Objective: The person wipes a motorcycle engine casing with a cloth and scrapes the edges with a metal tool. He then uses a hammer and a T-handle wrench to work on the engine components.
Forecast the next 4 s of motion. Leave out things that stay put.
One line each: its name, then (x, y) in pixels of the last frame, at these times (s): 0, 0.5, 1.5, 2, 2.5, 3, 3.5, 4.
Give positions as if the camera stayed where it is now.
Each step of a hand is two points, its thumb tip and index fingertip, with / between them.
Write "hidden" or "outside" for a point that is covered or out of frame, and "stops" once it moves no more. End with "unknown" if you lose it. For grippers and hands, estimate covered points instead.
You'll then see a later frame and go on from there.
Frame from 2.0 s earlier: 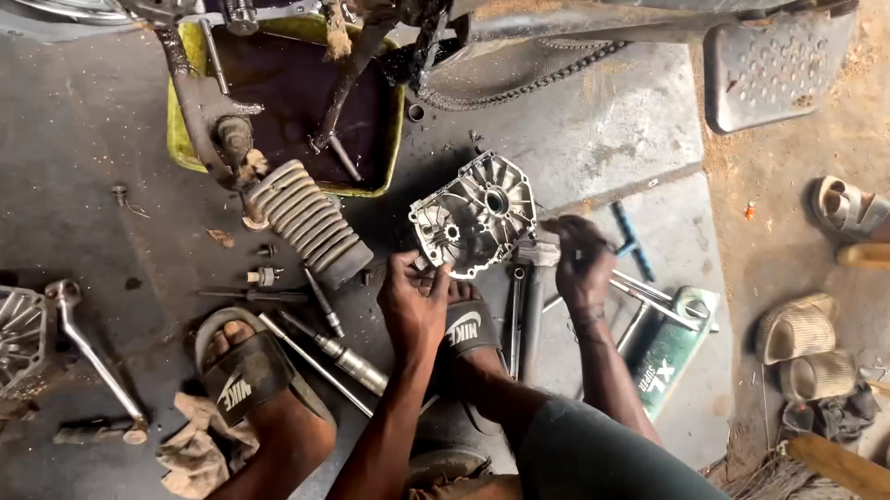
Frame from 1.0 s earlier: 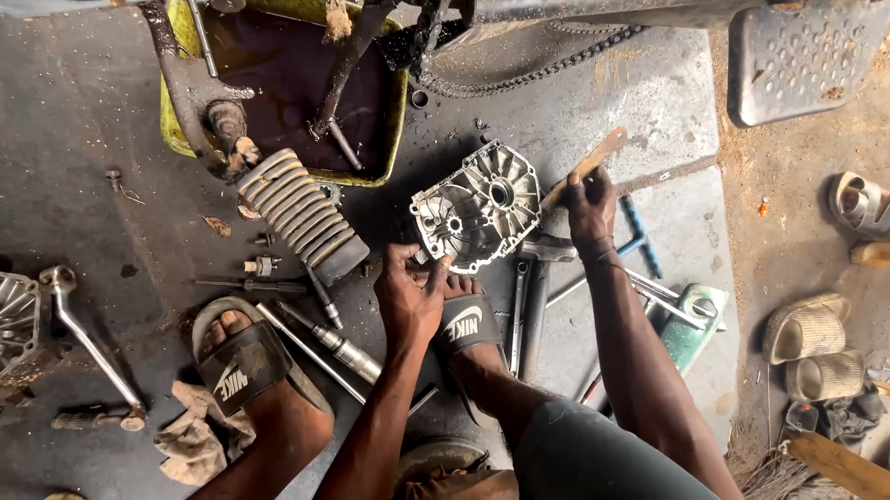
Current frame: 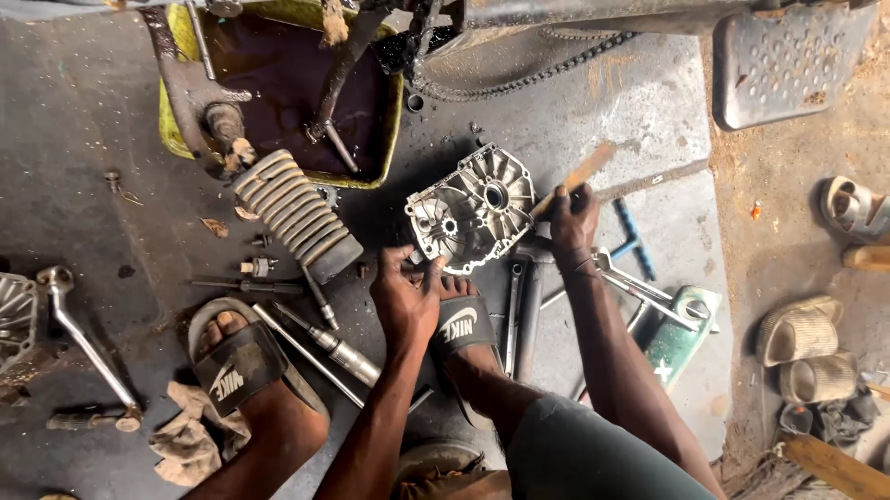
flat orange metal scraper blade: (573, 179) (599, 215) (569, 249) (592, 269) (557, 258) (589, 267) (547, 253) (571, 252)
right hand: (561, 188)/(573, 183) (584, 216)/(587, 212) (558, 253)/(559, 242) (569, 248)/(568, 240) (560, 243)/(552, 223) (572, 243)/(569, 232) (549, 244)/(543, 229) (559, 241)/(557, 218)

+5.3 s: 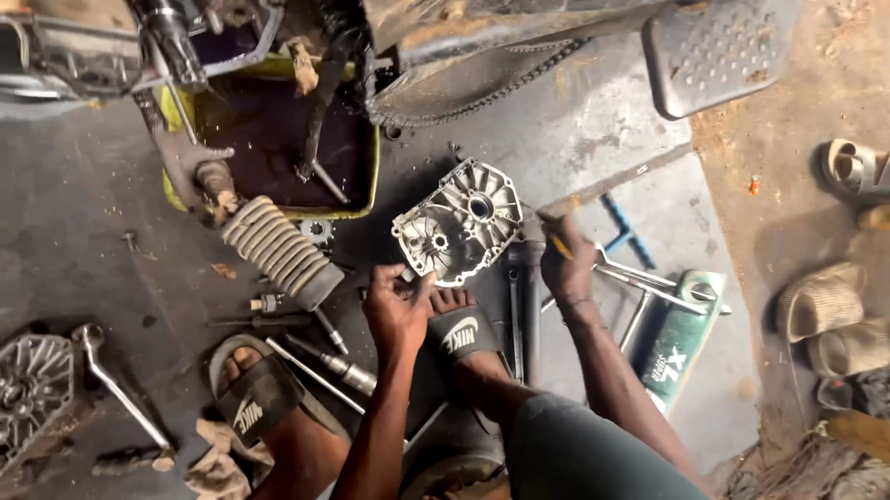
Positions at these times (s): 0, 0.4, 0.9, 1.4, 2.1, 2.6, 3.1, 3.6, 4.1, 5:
flat orange metal scraper blade: (556, 237) (560, 246) (529, 280) (549, 251) (539, 261) (545, 263) (536, 274) (531, 246) (542, 263) (534, 240)
right hand: (548, 240)/(545, 221) (547, 239)/(538, 223) (528, 255)/(524, 242) (542, 246)/(541, 236) (532, 262)/(525, 229) (526, 257)/(528, 228) (524, 260)/(527, 231) (522, 252)/(520, 219) (524, 255)/(526, 227) (523, 235)/(519, 199)

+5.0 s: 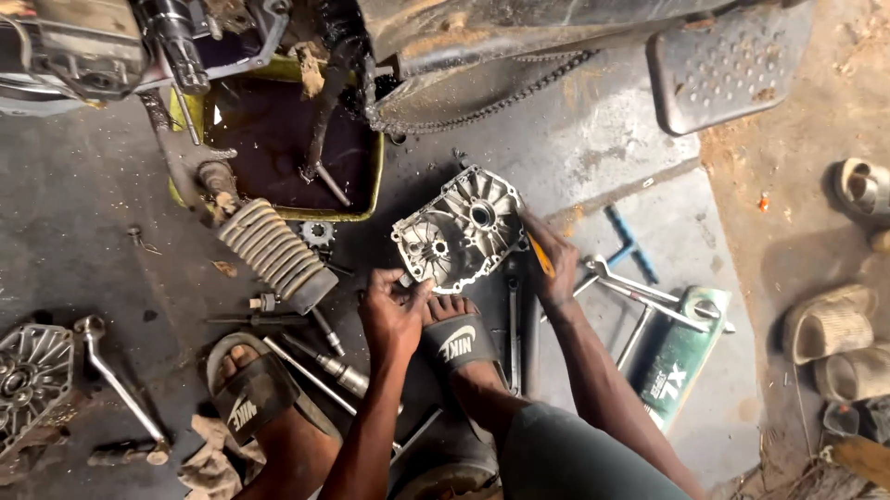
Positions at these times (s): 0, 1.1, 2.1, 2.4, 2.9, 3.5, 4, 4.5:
flat orange metal scraper blade: (537, 249) (544, 252) (530, 230) (542, 254) (551, 265) (568, 220) (570, 219) (554, 216)
right hand: (526, 243)/(523, 206) (523, 250)/(524, 213) (518, 233)/(513, 197) (524, 246)/(523, 214) (543, 257)/(537, 243) (554, 222)/(558, 215) (553, 223)/(555, 221) (545, 220)/(548, 219)

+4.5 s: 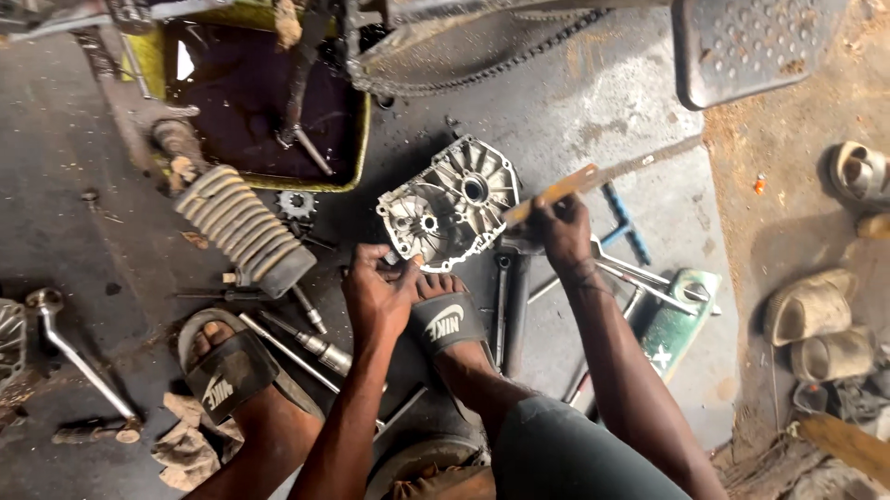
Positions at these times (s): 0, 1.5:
flat orange metal scraper blade: (552, 194) (540, 216)
right hand: (543, 199)/(546, 197) (525, 220)/(528, 218)

